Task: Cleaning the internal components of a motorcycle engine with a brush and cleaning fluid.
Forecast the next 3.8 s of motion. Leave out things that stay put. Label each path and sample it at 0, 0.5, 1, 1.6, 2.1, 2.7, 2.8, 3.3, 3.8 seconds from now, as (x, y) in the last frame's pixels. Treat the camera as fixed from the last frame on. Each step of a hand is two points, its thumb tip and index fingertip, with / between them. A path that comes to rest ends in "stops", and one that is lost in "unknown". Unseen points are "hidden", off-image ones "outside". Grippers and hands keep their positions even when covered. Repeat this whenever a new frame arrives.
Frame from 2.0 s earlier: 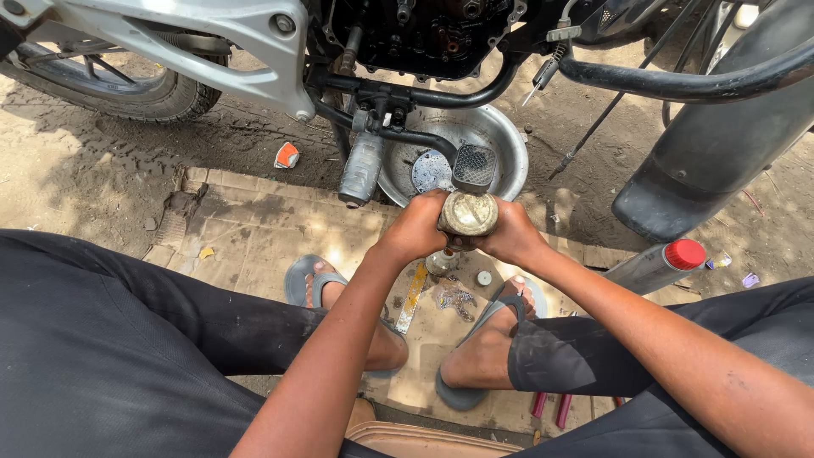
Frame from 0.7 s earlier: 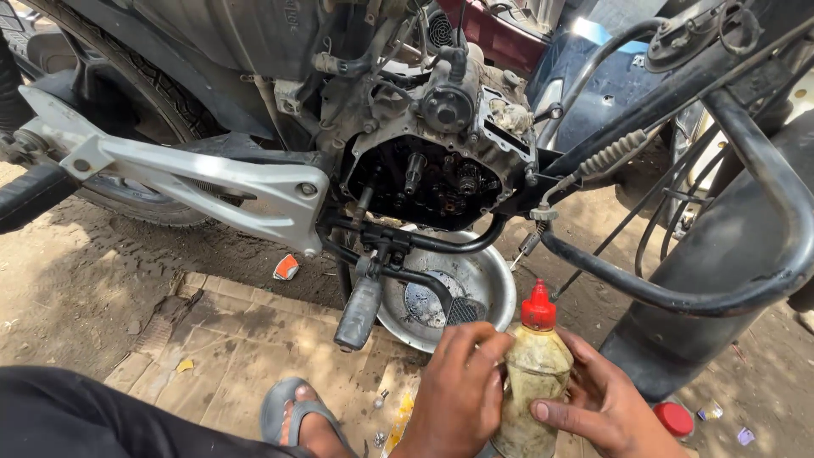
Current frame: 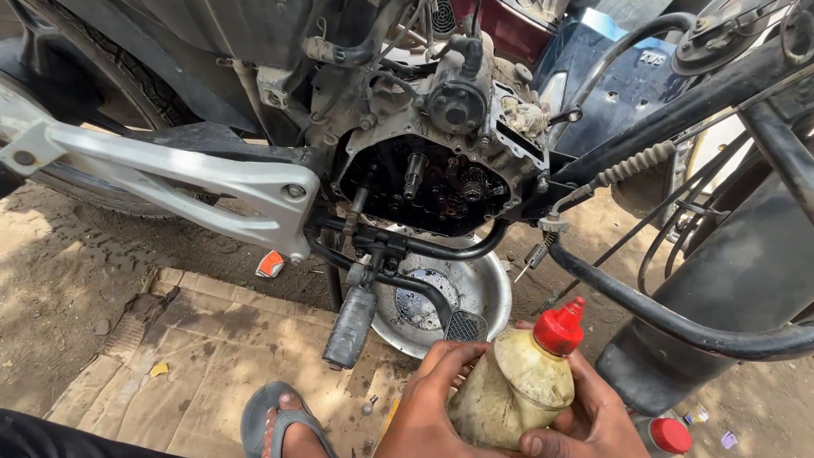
yellowish squeeze bottle with red nozzle cap: (511, 388) (518, 389) (516, 381) (537, 400) (534, 394) (526, 384) (534, 380) (537, 388) (561, 411)
left hand: (518, 454)/(488, 348) (519, 453)/(494, 366) (496, 431)/(481, 340) (497, 427)/(509, 364) (499, 423)/(516, 369) (518, 425)/(495, 341) (520, 420)/(494, 342) (524, 440)/(512, 354) (549, 449)/(520, 388)
right hand: (527, 431)/(526, 333) (526, 426)/(539, 341) (571, 410)/(545, 332) (550, 451)/(541, 362) (550, 433)/(531, 352) (545, 424)/(548, 343) (540, 425)/(545, 343) (554, 433)/(539, 359) (581, 424)/(562, 400)

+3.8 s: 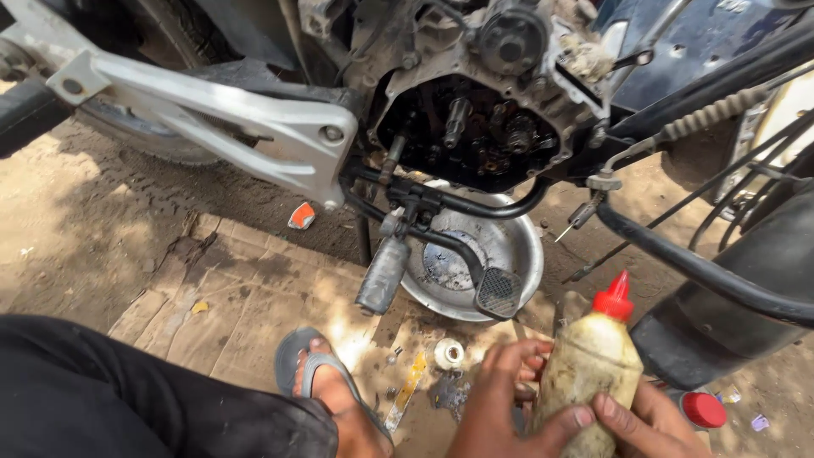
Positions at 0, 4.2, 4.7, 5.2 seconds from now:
yellowish squeeze bottle with red nozzle cap: (588, 379) (511, 429) (514, 429) (506, 427)
left hand: (577, 413)/(550, 353) (485, 386)/(486, 413) (489, 387)/(485, 411) (486, 385)/(489, 405)

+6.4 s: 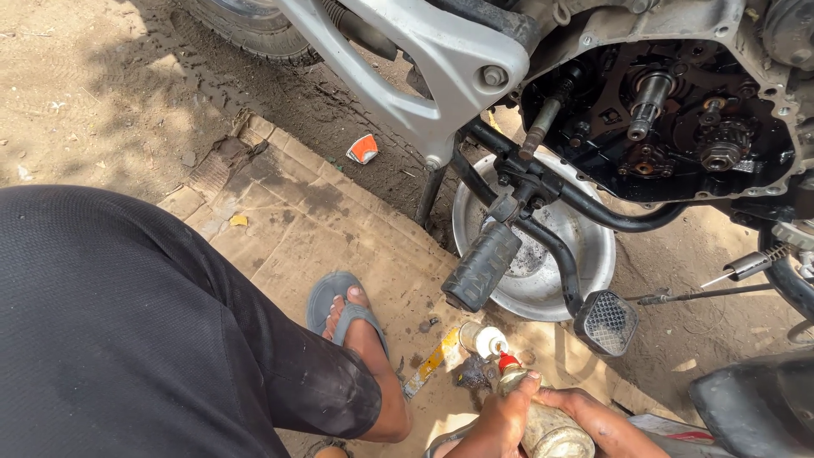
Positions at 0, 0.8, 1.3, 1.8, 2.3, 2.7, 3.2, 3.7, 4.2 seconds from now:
yellowish squeeze bottle with red nozzle cap: (544, 421) (552, 399) (559, 395) (566, 364) (578, 358) (590, 357) (597, 363) (600, 366) (600, 370)
left hand: (531, 372)/(518, 390) (522, 393)/(501, 356) (536, 409)/(573, 361) (566, 408)/(578, 338) (574, 400)/(580, 332) (568, 380)/(584, 332) (570, 377)/(588, 335) (580, 385)/(590, 346) (584, 388)/(588, 350)
right hand: (555, 456)/(534, 389) (550, 365)/(530, 387) (567, 356)/(536, 383) (560, 396)/(565, 364) (557, 394)/(587, 337) (566, 388)/(587, 347) (569, 384)/(583, 357) stops

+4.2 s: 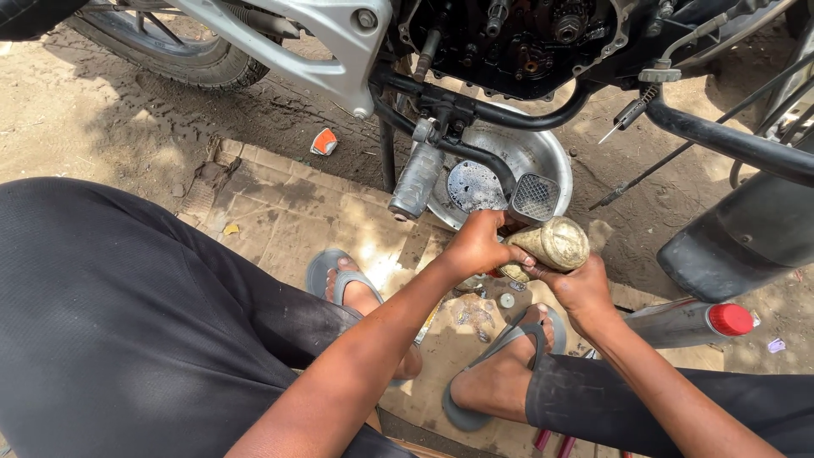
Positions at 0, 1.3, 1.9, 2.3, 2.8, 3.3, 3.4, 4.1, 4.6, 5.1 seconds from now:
left hand: (531, 262)/(532, 233) (536, 259)/(534, 234) (532, 261)/(527, 236) (530, 255)/(532, 234) (528, 254)/(530, 234) (525, 259)/(530, 232) (524, 259)/(531, 232) (512, 253)/(529, 228) stops

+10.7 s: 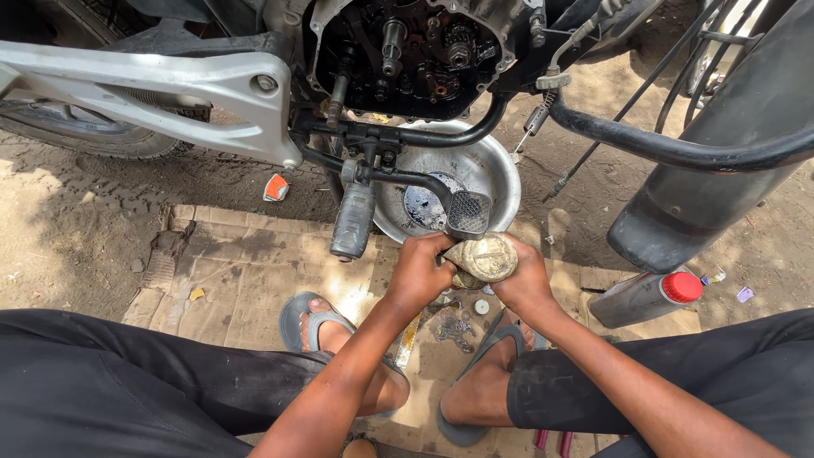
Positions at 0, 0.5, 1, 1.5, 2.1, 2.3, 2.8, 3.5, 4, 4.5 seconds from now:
yellowish squeeze bottle with red nozzle cap: (481, 260) (479, 260) (480, 261) (480, 261) (480, 260) (480, 261) (480, 262) (479, 257) (484, 254) (539, 263)
left hand: (452, 261)/(466, 235) (450, 263)/(466, 237) (450, 264)/(463, 240) (449, 263)/(465, 237) (448, 264)/(463, 239) (447, 265)/(464, 239) (447, 264)/(461, 241) (449, 268)/(461, 235) (462, 267)/(468, 235) (453, 259)/(441, 239)
right hand: (477, 270)/(476, 243) (477, 272)/(476, 241) (477, 270)/(476, 242) (477, 272)/(476, 245) (476, 272)/(476, 243) (474, 273)/(475, 242) (477, 272)/(477, 245) (474, 273)/(477, 240) (471, 272)/(477, 245) (556, 254)/(538, 257)

